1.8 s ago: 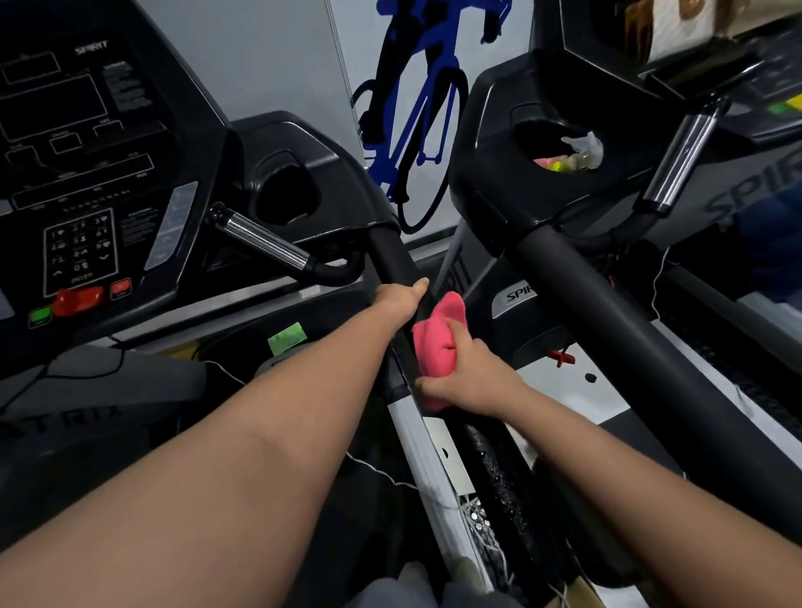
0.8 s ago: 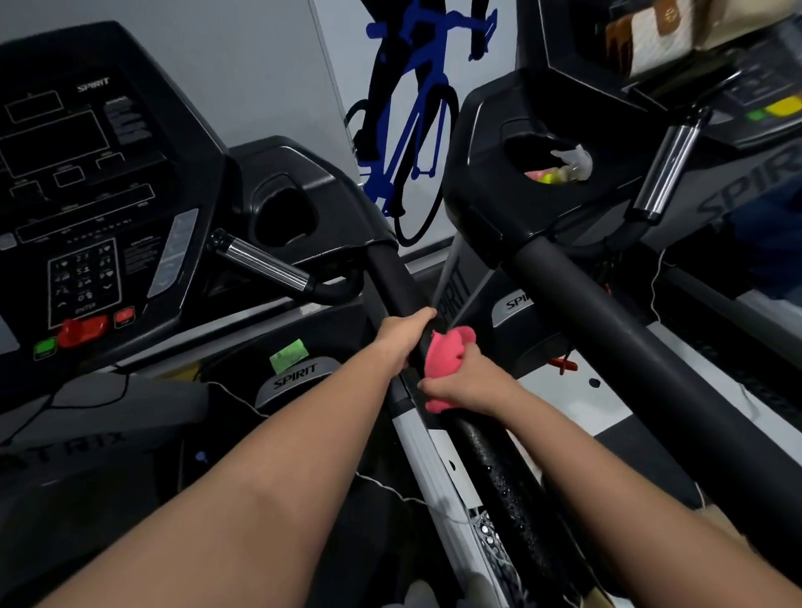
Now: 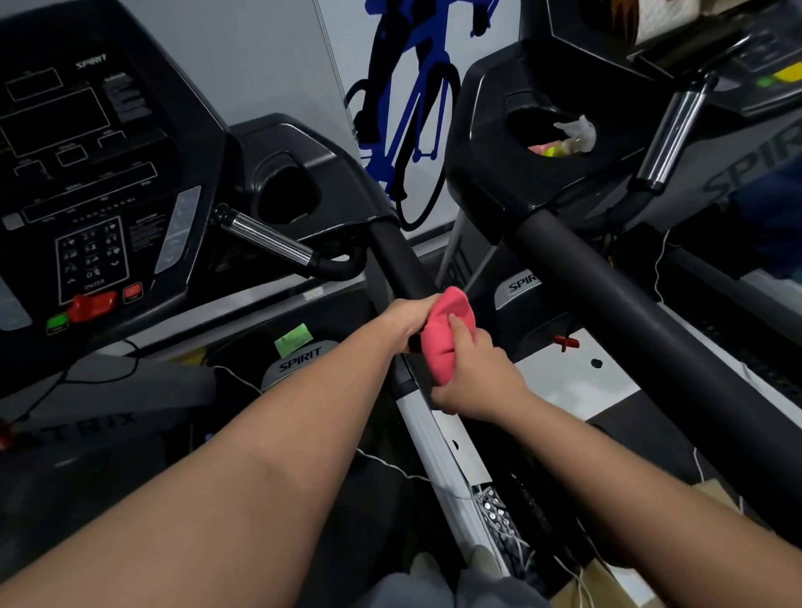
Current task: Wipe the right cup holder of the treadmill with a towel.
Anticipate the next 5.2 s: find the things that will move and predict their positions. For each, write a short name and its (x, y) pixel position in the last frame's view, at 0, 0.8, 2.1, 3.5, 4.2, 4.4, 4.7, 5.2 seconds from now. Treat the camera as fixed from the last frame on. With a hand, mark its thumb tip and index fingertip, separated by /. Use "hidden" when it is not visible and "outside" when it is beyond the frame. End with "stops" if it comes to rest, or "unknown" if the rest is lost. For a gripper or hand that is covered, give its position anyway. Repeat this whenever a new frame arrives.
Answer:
pink towel: (442, 331) (462, 350) (435, 325) (396, 259) (446, 336) (441, 335) (468, 366) (477, 377)
left hand: (452, 293)/(441, 315) (448, 296)/(439, 309) (450, 296)/(448, 318) (361, 321)/(364, 326) (424, 337)/(450, 285) (426, 328)/(445, 285) (426, 340)/(445, 291) (425, 340)/(451, 298)
right hand: (433, 394)/(453, 312) (432, 374)/(468, 348) (423, 368)/(449, 313) (395, 298)/(393, 241) (432, 375)/(469, 320) (431, 386)/(455, 318) (442, 395)/(464, 352) (453, 414)/(463, 361)

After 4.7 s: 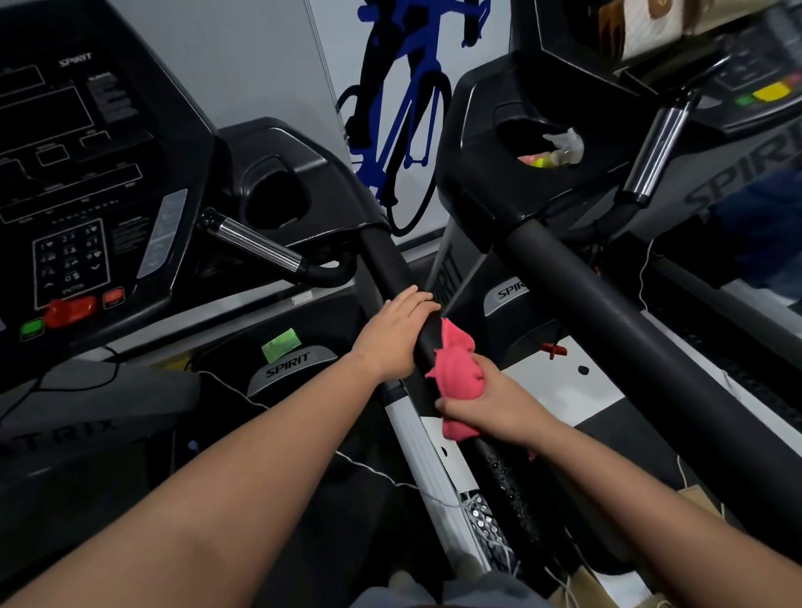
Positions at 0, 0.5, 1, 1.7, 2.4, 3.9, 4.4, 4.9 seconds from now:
pink towel: (457, 375) (467, 386) (444, 366) (445, 376) (476, 408) (498, 477) (479, 447) (524, 454)
left hand: (415, 348)/(435, 299) (415, 348)/(441, 306) (439, 315)/(392, 279) (449, 322)/(453, 344) (453, 329)/(452, 344) stops
right hand: (431, 405)/(453, 360) (442, 424)/(453, 370) (429, 414)/(447, 339) (440, 439)/(453, 344) (457, 454)/(482, 384) (499, 560)/(475, 455) (473, 496)/(490, 401) (497, 445)/(485, 434)

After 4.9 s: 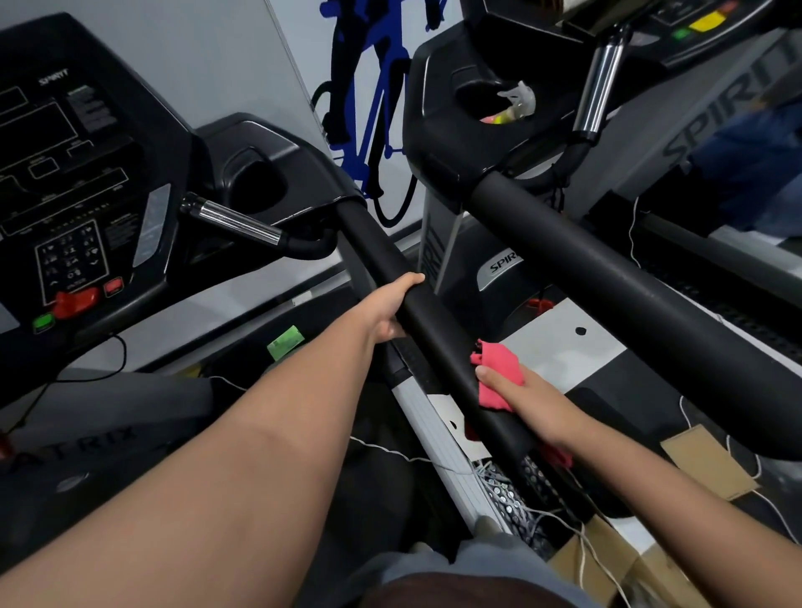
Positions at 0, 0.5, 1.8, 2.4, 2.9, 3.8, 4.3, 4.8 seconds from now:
pink towel: (497, 374) (438, 332) (431, 304) (385, 253) (400, 279) (396, 241) (410, 297) (351, 229)
left hand: (428, 279)/(428, 294) (426, 279)/(427, 295) (414, 268)/(426, 297) (330, 286)/(334, 287) (292, 215)/(296, 210) (274, 193)/(272, 190) (275, 195)/(272, 194) (238, 190)/(239, 185)
right hand: (471, 367)/(462, 363) (434, 385)/(448, 308) (423, 320)/(407, 273) (370, 285)/(400, 256) (403, 320)/(392, 254) (376, 245)/(380, 273) (402, 336)/(410, 275) (345, 250)/(343, 221)

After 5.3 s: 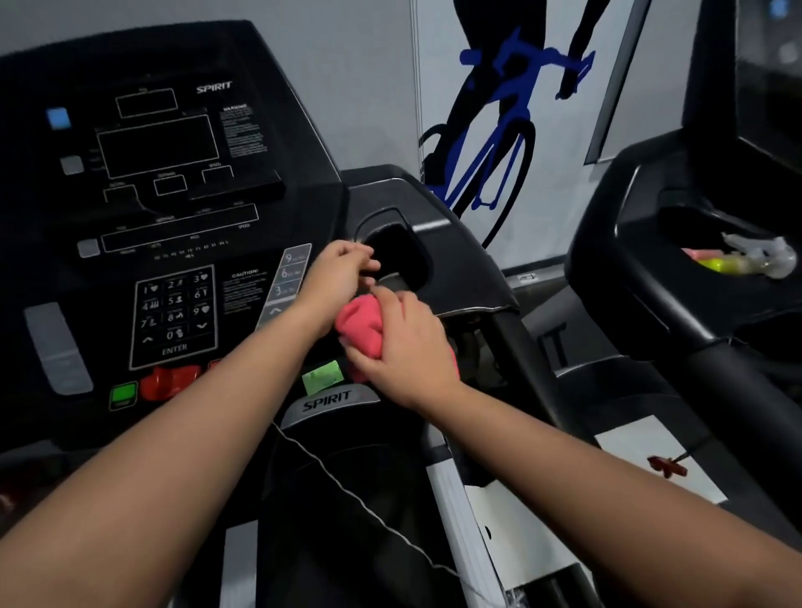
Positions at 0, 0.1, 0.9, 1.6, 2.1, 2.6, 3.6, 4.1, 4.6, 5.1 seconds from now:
pink towel: (363, 325) (343, 311) (343, 245) (477, 275) (423, 270) (508, 277) (275, 300) (137, 257) (52, 266) (73, 264)
left hand: (362, 254)/(371, 254) (363, 254)/(370, 252) (323, 254)/(325, 250) (338, 262)/(351, 255) (345, 263)/(357, 259) (344, 264)/(355, 260) (196, 272)/(203, 268) (72, 229)/(86, 256) (16, 201)/(27, 191) (4, 147)/(27, 165)
right hand: (342, 342)/(373, 288) (320, 332)/(351, 271) (320, 250)/(331, 258) (462, 291)/(485, 266) (413, 288)/(412, 256) (496, 292)/(513, 283) (255, 294)/(291, 293) (84, 200)/(162, 223) (82, 207)/(83, 220) (65, 235)/(75, 230)

